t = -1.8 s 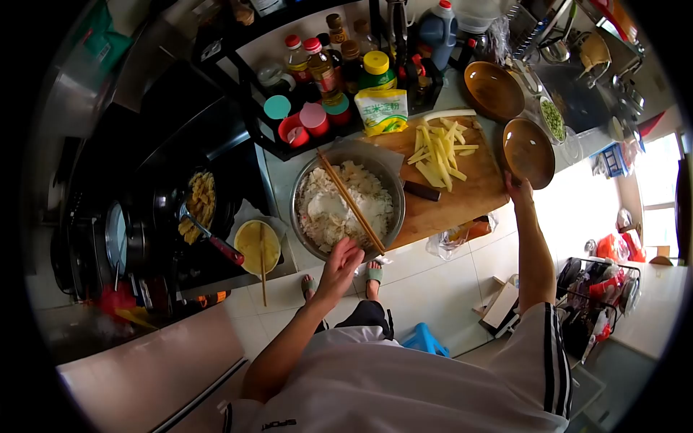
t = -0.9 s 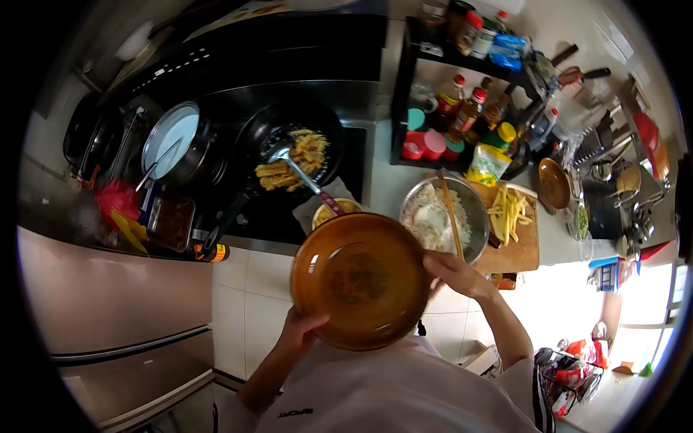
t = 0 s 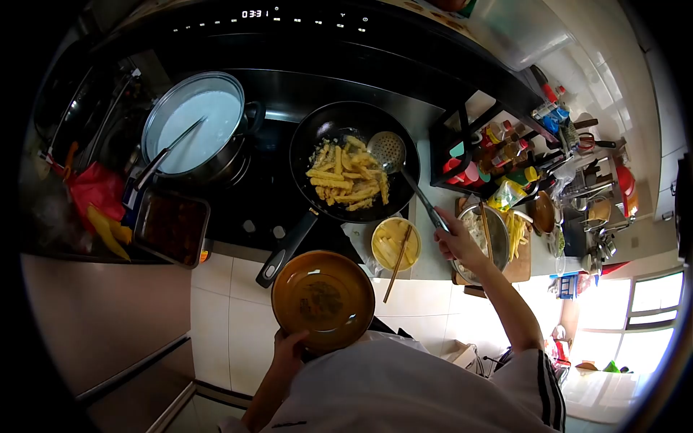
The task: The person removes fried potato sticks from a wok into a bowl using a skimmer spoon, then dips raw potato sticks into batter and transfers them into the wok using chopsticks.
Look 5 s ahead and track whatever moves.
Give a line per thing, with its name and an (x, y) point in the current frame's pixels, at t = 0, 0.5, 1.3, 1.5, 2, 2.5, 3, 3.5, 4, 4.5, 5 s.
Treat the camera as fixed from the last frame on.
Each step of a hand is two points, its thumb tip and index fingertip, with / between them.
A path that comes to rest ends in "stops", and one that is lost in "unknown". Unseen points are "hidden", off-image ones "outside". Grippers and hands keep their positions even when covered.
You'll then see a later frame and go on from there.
brown glazed bowl: (323, 301) (318, 313) (299, 327) (304, 326) (332, 317) (347, 300) (348, 290) (343, 291) (340, 283) (333, 276) (329, 271)
metal skimmer spoon: (398, 162) (351, 184) (343, 185) (354, 185) (388, 204) (394, 204) (400, 194) (396, 205) (399, 209) (404, 201) (408, 191)
fried potato sticks: (346, 173) (326, 171) (316, 157) (327, 156) (363, 174) (370, 175) (372, 159) (371, 173) (373, 175) (378, 165) (381, 150)
left hand: (305, 332)/(304, 319) (308, 351)/(305, 337) (294, 365)/(297, 353) (296, 367)/(300, 352) (317, 356)/(321, 339) (327, 340)/(328, 324) (329, 331)/(327, 314) (324, 332)/(322, 314) (319, 325)/(318, 307) (312, 319)/(311, 304) (309, 313)/(307, 298)
right hand: (438, 232)/(436, 210) (400, 234)/(391, 215) (395, 233)/(383, 218) (411, 238)/(398, 222) (445, 264)/(431, 248) (448, 265)/(436, 249) (462, 265)/(450, 244) (453, 269)/(441, 249) (455, 271)/(443, 252) (462, 270)/(451, 251) (469, 270)/(456, 248)

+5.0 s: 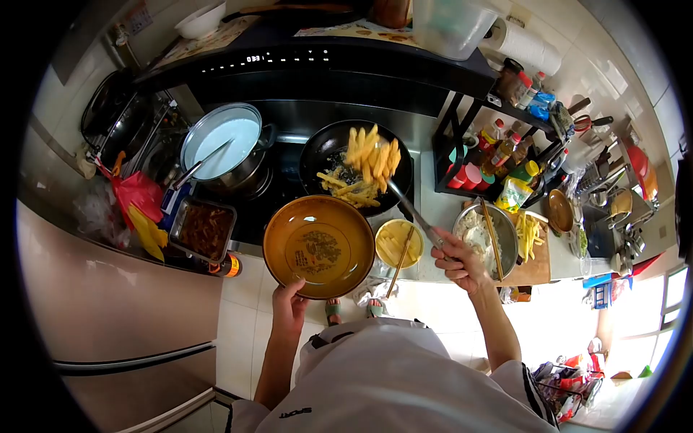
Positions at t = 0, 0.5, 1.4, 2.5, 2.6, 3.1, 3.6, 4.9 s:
brown glazed bowl: (318, 247) (323, 234) (320, 239) (318, 293) (318, 292) (318, 288) (318, 283) (325, 265)
metal skimmer spoon: (390, 183) (368, 206) (392, 145) (362, 195) (364, 198) (358, 201) (385, 181) (375, 196)
fried potato sticks: (372, 156) (341, 182) (323, 233) (321, 287) (320, 286) (320, 283) (322, 278) (328, 262)
left hand: (299, 281)/(300, 271) (306, 262)/(305, 254) (301, 279)/(300, 262) (303, 331)/(300, 315) (304, 330)/(300, 314) (304, 326)/(301, 310) (302, 321)/(301, 305) (306, 301)/(306, 286)
right hand: (447, 247)/(435, 229) (449, 282)/(435, 255) (432, 194)/(429, 172) (428, 226)/(415, 217) (428, 229)/(415, 221) (424, 236)/(409, 226) (443, 247)/(431, 228) (427, 250)/(415, 230)

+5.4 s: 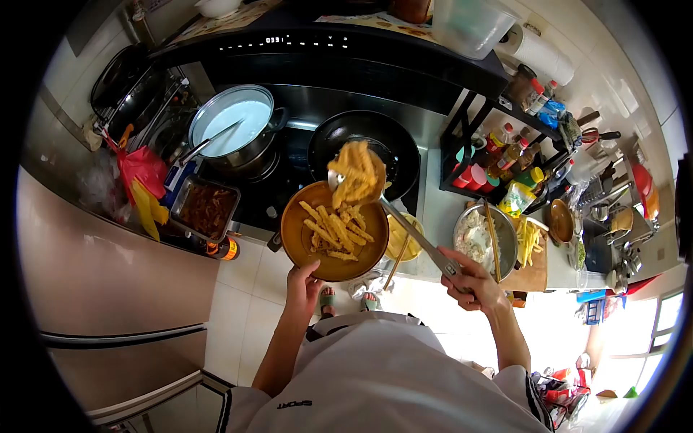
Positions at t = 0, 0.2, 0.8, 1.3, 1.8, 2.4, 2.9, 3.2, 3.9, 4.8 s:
brown glazed bowl: (335, 232) (338, 224) (332, 244) (322, 264) (327, 265) (318, 271) stops
metal skimmer spoon: (380, 199) (376, 208) (389, 142) (353, 179) (400, 148) (385, 178) (355, 177) (356, 165) (382, 174) (373, 153)
fried potato sticks: (337, 229) (340, 226) (336, 245) (326, 263) stops
left hand: (314, 262)/(316, 249) (320, 254)/(321, 242) (313, 279)/(313, 262) (305, 300)/(303, 282) stops
right hand: (455, 281)/(442, 250) (460, 296)/(450, 262) (422, 193)/(419, 169) (408, 216)/(394, 205) (447, 193)/(440, 178) (456, 191)/(442, 184) (415, 210)/(402, 200) (398, 200)/(388, 191) (433, 226)/(423, 211) (423, 184)/(413, 172)

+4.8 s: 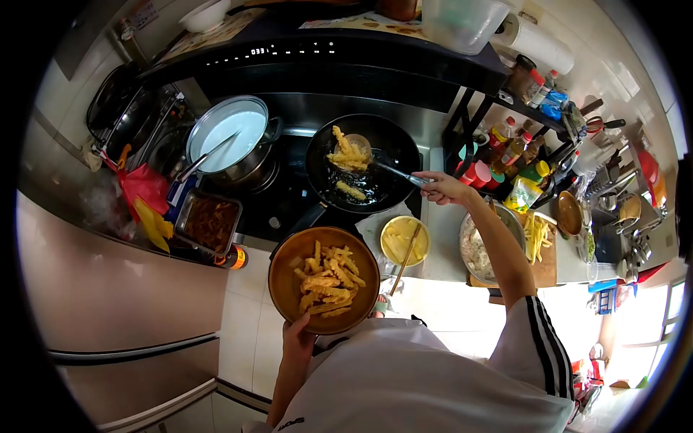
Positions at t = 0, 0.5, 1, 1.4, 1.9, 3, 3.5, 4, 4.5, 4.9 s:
brown glazed bowl: (324, 280) (324, 283) (326, 283) (327, 285) (325, 285) (329, 282) (328, 281) (329, 290) (328, 271) (326, 252)
metal skimmer spoon: (371, 158) (376, 190) (378, 200) (363, 200) (360, 196) stops
fried potato sticks: (329, 279) (328, 282) (331, 282) (331, 284) (330, 285) (333, 282) (332, 281) (333, 290) (331, 270) (329, 251)
left hand: (306, 315)/(307, 298) (307, 320)/(308, 303) (309, 318)/(310, 301) (310, 319)/(310, 303) (308, 320)/(309, 302) (311, 316)/(312, 299) (311, 316)/(311, 300) (310, 322)/(314, 307) (316, 298)/(318, 287) (313, 274)/(316, 264)
right hand: (424, 187)/(414, 175) (451, 198)/(435, 192) (452, 213)/(436, 208) (426, 232)/(414, 223) (415, 257)/(407, 236) (411, 262)/(404, 242) stops

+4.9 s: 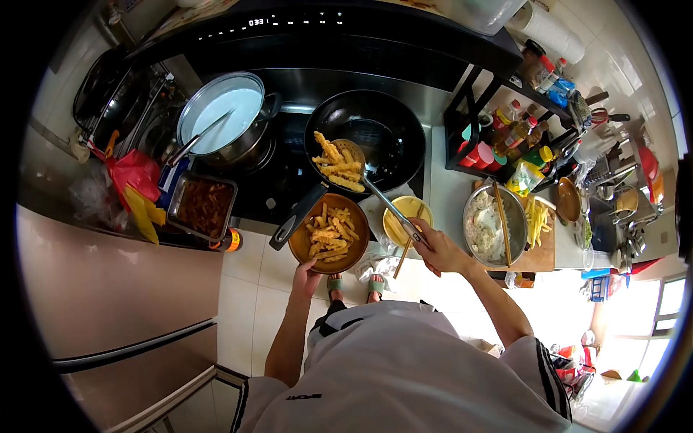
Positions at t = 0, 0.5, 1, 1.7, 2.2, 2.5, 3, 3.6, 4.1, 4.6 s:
metal skimmer spoon: (362, 175) (368, 178) (372, 180) (371, 180) (371, 176) (369, 176) (372, 178) (376, 180) (378, 182) (384, 178)
left hand: (314, 258)/(316, 247) (311, 255)/(321, 249) (310, 282)/(305, 278) (327, 276)/(323, 271) (326, 279)/(320, 274) (324, 278)/(319, 273) (320, 278)/(316, 273) stops
right hand: (418, 244)/(411, 223) (432, 238)/(423, 219) (440, 220)/(427, 211) (435, 221)/(424, 210) (432, 222)/(421, 210) (429, 223)/(420, 210) (434, 223)/(423, 211) (444, 218)/(431, 208) (452, 212)/(437, 204) (469, 221)/(452, 208)

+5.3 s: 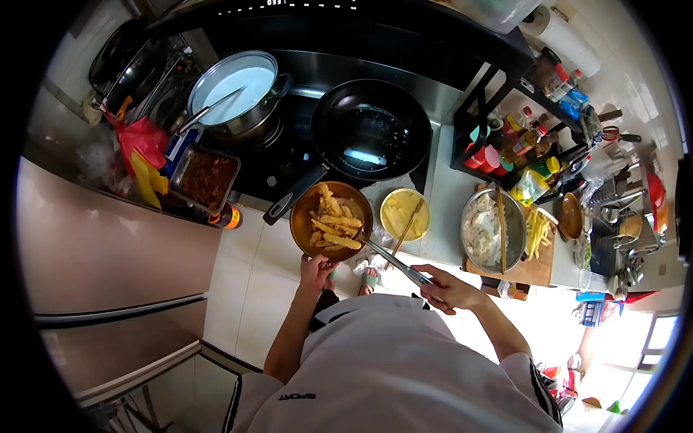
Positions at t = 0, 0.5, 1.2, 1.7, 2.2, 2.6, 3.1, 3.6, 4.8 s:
brown glazed bowl: (331, 222) (333, 228) (329, 227) (316, 235) (312, 244) stops
metal skimmer spoon: (361, 235) (356, 213) (410, 121) (386, 116) (353, 142) (354, 147) (350, 139) (377, 123) (359, 152)
fried potato sticks: (335, 223) (333, 231) (330, 227) (316, 235) (313, 243) stops
left hand: (324, 259)/(316, 247) (326, 265)/(315, 253) (321, 265)/(313, 248) (305, 275)/(298, 256) (298, 285)/(293, 266) (298, 290)/(293, 269) stops
right hand: (424, 288)/(413, 268) (432, 289)/(421, 264) (453, 198)/(454, 173) (409, 173)/(411, 155) (401, 196)/(396, 182) (412, 211)/(406, 195) (408, 186)/(397, 182) (402, 165)/(400, 163) (392, 208)/(389, 205)

